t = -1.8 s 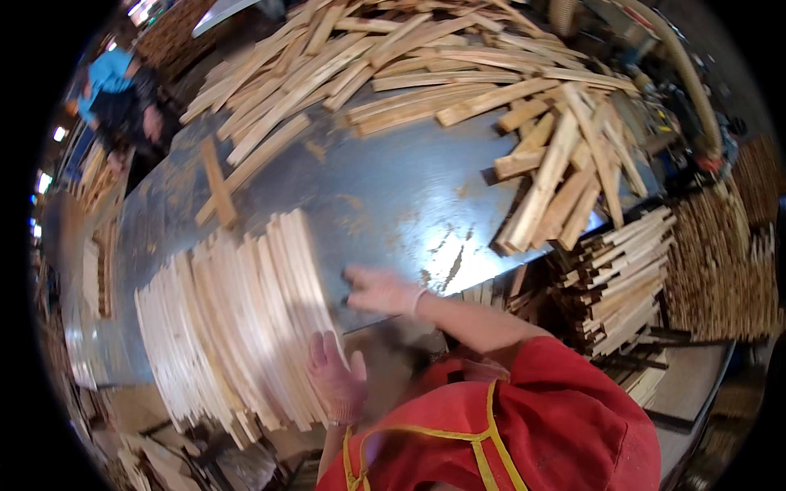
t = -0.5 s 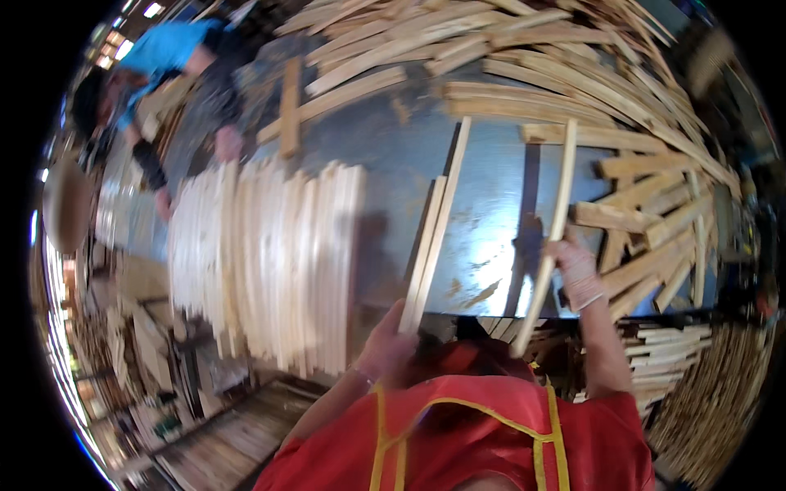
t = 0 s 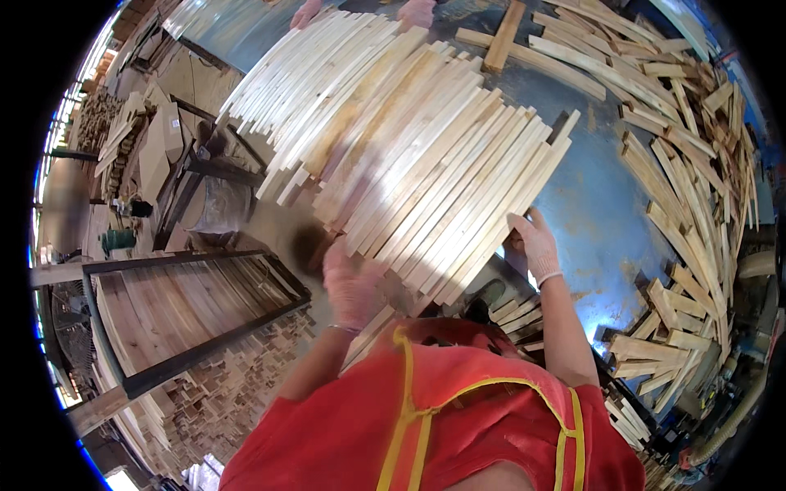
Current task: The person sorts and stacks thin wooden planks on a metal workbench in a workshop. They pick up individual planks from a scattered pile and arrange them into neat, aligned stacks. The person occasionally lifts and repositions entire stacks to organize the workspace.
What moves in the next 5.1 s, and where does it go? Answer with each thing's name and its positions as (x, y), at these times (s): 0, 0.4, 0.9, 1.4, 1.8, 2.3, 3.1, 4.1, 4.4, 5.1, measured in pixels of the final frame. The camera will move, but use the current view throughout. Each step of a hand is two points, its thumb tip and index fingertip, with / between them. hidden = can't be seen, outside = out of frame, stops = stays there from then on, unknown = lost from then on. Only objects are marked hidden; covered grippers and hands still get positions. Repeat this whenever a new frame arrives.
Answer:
bundle of pale wooden planks: (457, 203) (487, 201) (487, 208) (466, 198) (516, 207) (589, 130) (522, 181) (502, 175) (476, 165) (483, 147)
left hand: (377, 259)/(360, 241) (420, 293)/(416, 298) (426, 323)/(427, 312) (378, 253)/(385, 263) (472, 216)/(453, 211) (567, 150)/(520, 99) (463, 183)/(473, 154) (397, 242)/(396, 212) (365, 199)/(351, 169) (398, 205)/(381, 170)
right hand: (514, 213)/(520, 206) (550, 190)/(566, 186) (532, 221)/(545, 213) (532, 208)/(546, 202) (556, 194)/(563, 192) (617, 152)/(621, 142) (565, 219)/(560, 206) (503, 216)/(517, 206) (481, 201)/(500, 190) (414, 175)/(425, 156)

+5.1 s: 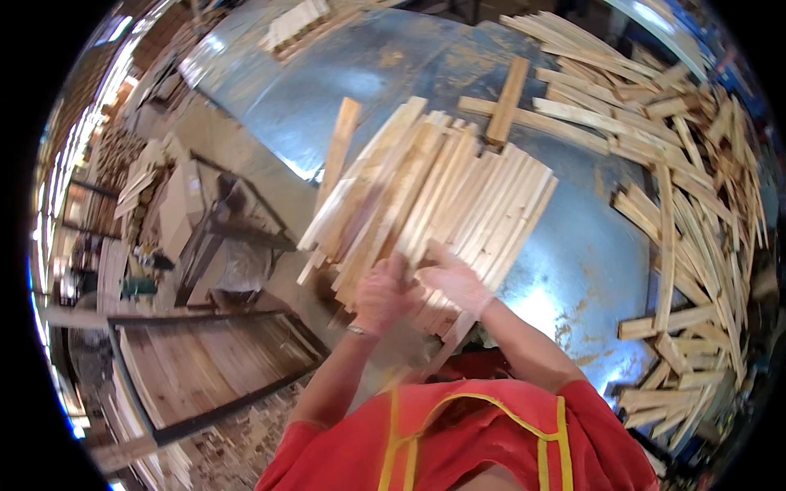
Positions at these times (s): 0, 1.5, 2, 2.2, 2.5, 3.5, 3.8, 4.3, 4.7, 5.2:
bundle of pale wooden planks: (491, 233) (353, 137) (345, 143) stops
flat light wooden plank: (537, 122) (537, 122) (513, 116) (518, 98) (490, 60) hidden hidden hidden hidden hidden
tan wooden plank: (507, 101) (507, 101) (507, 101) (507, 101) (485, 82) hidden hidden hidden hidden hidden
narrow wooden plank: hidden (646, 193) (617, 199) (630, 211) (611, 208) hidden hidden hidden hidden hidden
light wooden plank: (666, 245) (666, 245) (666, 245) (666, 245) (666, 245) (666, 245) (630, 218) (525, 194) (431, 167) (371, 162)
yellowish wooden plank: hidden hidden hidden hidden hidden (639, 201) (639, 201) (624, 199) (589, 231) (502, 218)
brown-streaked wooden plank: hidden hidden hidden hidden hidden hidden hidden (569, 132) (543, 123) (543, 133)
left hand: (413, 290)/(397, 257) (354, 196)/(352, 161) (454, 125)/(464, 109) (451, 98)/(458, 91) (445, 98)/(442, 87) (332, 219)/(329, 187) (427, 233)/(436, 193) (470, 247)/(469, 216) (411, 231)/(408, 219) (390, 219)/(389, 184)
right hand: (427, 267)/(437, 243) (485, 145)/(506, 135) (615, 238)/(630, 221) (616, 238)/(625, 228) (608, 223)/(607, 223) (431, 159)/(443, 156) (589, 258)/(611, 264) (621, 170)/(642, 161) (561, 207)/(572, 194) (489, 201)/(501, 205)

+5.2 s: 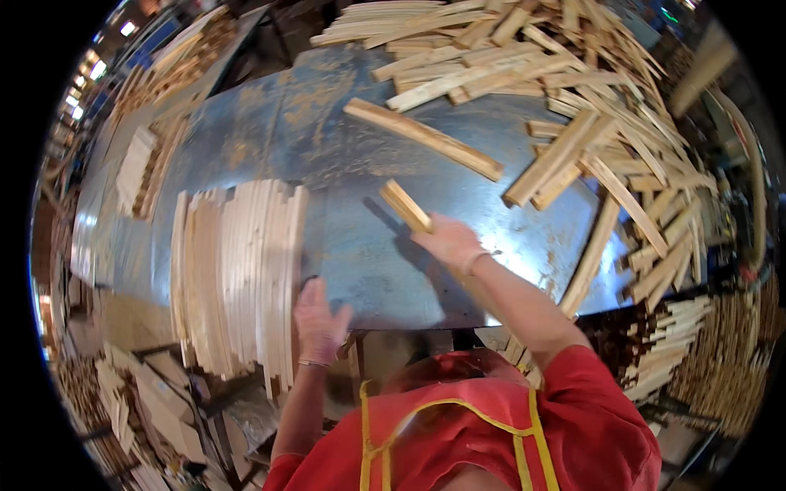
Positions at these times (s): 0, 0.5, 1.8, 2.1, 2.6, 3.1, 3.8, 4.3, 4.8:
yellowish wooden plank: (436, 239) (297, 266) hidden hidden hidden hidden hidden hidden hidden
brown-streaked wooden plank: (424, 137) (425, 131) (312, 284) (312, 284) hidden hidden hidden hidden hidden
small bunch of wooden planks: (561, 157) (561, 157) (538, 174) (442, 185) (312, 258) (299, 301) (299, 301) (299, 307) (283, 308)
golden wooden plank: hidden hidden hidden hidden (329, 243) (399, 250) (352, 268) (366, 270) (340, 272)
left hand: (343, 308)/(319, 280) (301, 311)/(281, 282) (513, 230)/(496, 215) (435, 276)/(409, 240) (339, 335)/(304, 311) (390, 343)/(369, 320) (341, 395)/(323, 382) (308, 384)/(317, 380) (284, 369)/(294, 350)
right hand: (417, 237)/(428, 228) (477, 175)/(481, 160) (521, 200)/(536, 190) (440, 255)/(439, 235) (319, 305)/(332, 285) (384, 276)/(390, 267) (335, 279)/(341, 276) (364, 250)/(355, 265) (343, 295)/(343, 267)

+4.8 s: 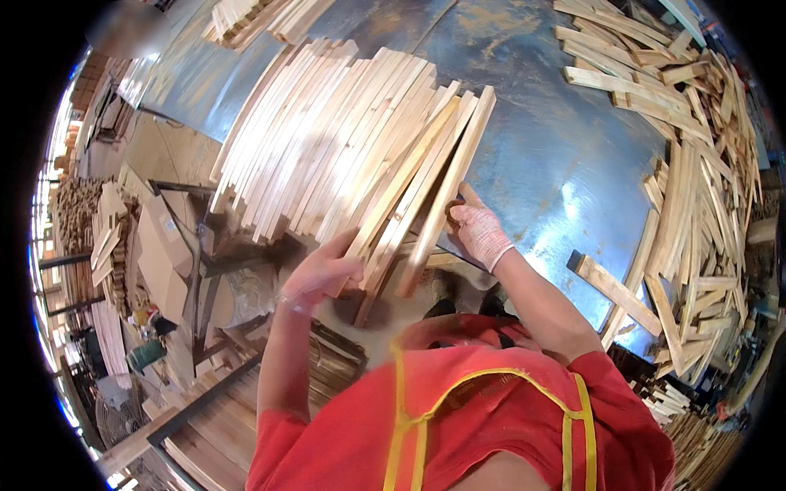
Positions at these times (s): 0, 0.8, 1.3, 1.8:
small bunch of wooden planks: (411, 190) (432, 144) hidden hidden
golden wooden plank: (451, 187) (464, 148) (418, 185) (418, 185)
wide tan wooden plank: (618, 292) (618, 292) (601, 286) (594, 268)
left hand: (358, 259)/(370, 242) (397, 239)/(385, 206) (347, 208)/(343, 176) (565, 297)/(565, 264)
right hand: (451, 210)/(455, 183) (430, 197)/(442, 177) (621, 308)/(637, 294) (641, 263)/(657, 253)

